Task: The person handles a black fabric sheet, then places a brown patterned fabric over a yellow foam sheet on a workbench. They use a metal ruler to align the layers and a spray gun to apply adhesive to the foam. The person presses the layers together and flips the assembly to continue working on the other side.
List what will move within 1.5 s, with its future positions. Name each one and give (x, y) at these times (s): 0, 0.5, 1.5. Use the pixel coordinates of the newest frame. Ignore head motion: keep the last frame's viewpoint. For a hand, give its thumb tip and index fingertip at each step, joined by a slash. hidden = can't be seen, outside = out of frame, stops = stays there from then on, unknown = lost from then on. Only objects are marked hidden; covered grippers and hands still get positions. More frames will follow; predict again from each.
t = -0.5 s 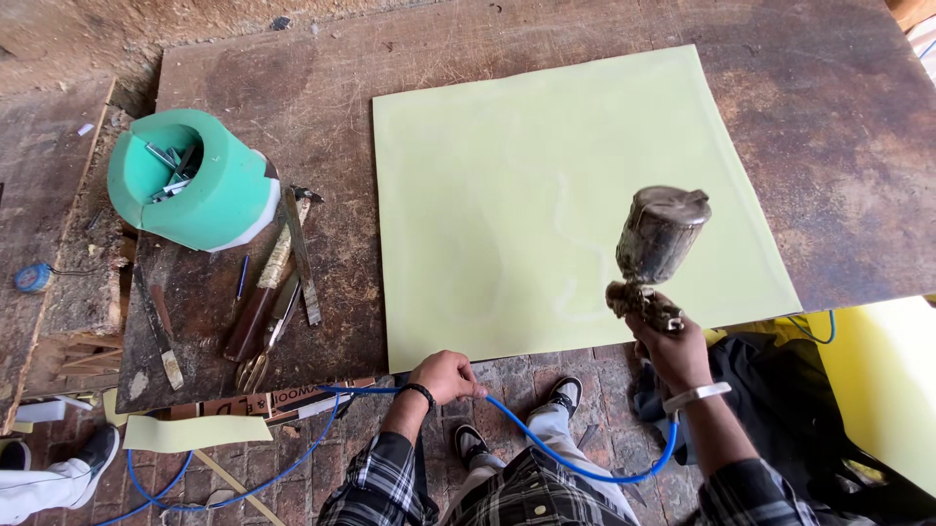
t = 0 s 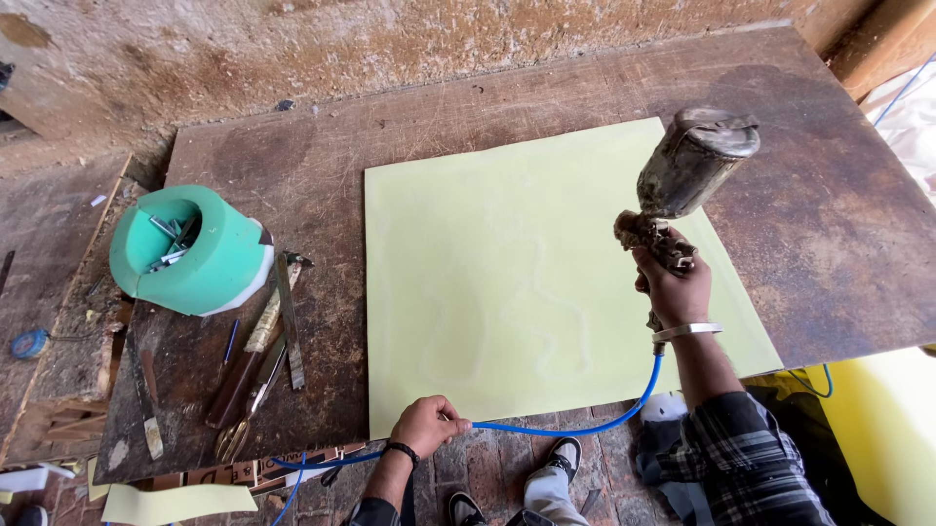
metal spray gun: (683, 190) (735, 316) (806, 237)
blue air hose: (529, 431) (576, 475) (578, 404)
left hand: (469, 423)/(454, 424) (522, 431)/(507, 425) (518, 383)/(503, 381)
right hand: (639, 252)/(655, 227) (707, 371)/(719, 356) (749, 281)/(754, 287)

